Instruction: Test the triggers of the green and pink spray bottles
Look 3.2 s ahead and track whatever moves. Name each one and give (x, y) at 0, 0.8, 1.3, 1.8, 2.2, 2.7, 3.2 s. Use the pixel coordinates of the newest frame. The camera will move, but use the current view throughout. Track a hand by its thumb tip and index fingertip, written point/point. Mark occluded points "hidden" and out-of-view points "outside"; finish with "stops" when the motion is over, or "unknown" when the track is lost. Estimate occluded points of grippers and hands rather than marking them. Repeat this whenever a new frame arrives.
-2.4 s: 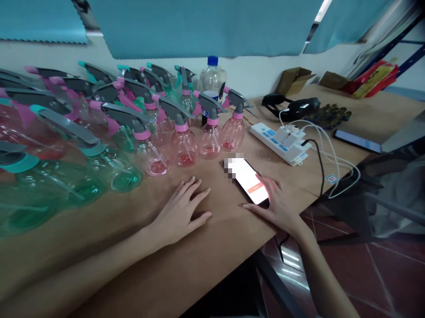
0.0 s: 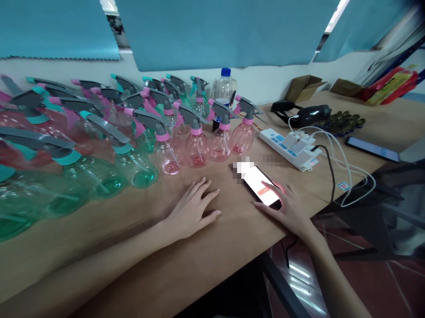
green spray bottle: hidden outside outside outside outside outside (50, 280)
left hand: (220, 213)/(218, 192) outside/(65, 289) unknown

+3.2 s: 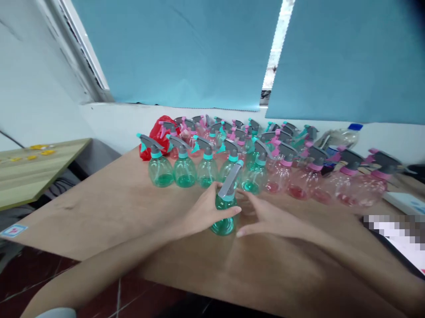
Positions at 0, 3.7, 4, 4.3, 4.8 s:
green spray bottle: (225, 207) hidden hidden (234, 196) (234, 196)

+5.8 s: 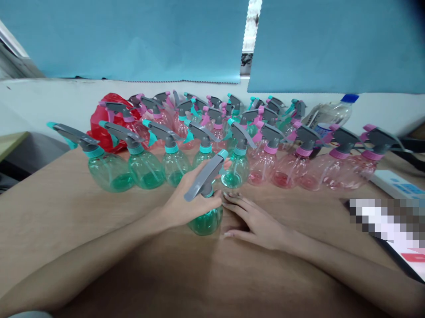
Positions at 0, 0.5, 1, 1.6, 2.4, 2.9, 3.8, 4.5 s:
left hand: (219, 191)/(229, 162) (218, 190)/(224, 164) (216, 192)/(227, 171) (214, 192)/(223, 178) (216, 193)/(227, 165) (218, 193)/(227, 168) (215, 193)/(220, 179) (218, 193)/(229, 166)

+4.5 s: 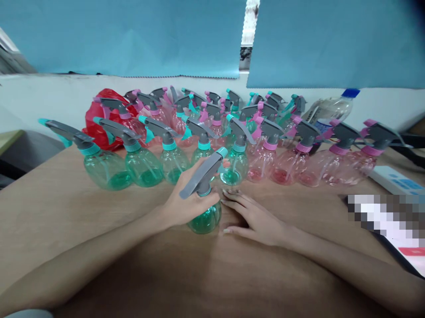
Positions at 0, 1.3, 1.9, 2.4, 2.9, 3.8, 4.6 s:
green spray bottle: (204, 203) (204, 203) (203, 204) (204, 205) (195, 208) (178, 215) (52, 186)
green spray bottle: (103, 163) (103, 163) (103, 163) (103, 163) (103, 163) (103, 163) (107, 171)
left hand: (217, 190)/(227, 163) (217, 191)/(226, 166) (216, 190)/(220, 179) (216, 192)/(227, 165) unknown

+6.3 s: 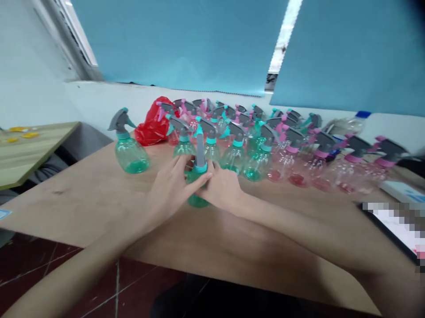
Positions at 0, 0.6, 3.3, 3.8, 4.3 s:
green spray bottle: (200, 179) (248, 181) (245, 182) stops
left hand: (207, 174)/(197, 164) (261, 172)/(257, 159) (262, 164)/(268, 153) unknown
right hand: (188, 185)/(203, 168) (242, 197)/(250, 167) (255, 205)/(248, 194) stops

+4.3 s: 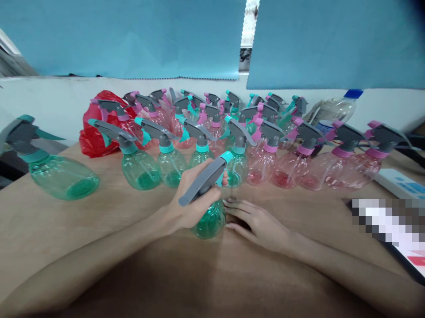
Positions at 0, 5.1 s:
right hand: (229, 227)/(221, 210) (233, 217)/(230, 202)

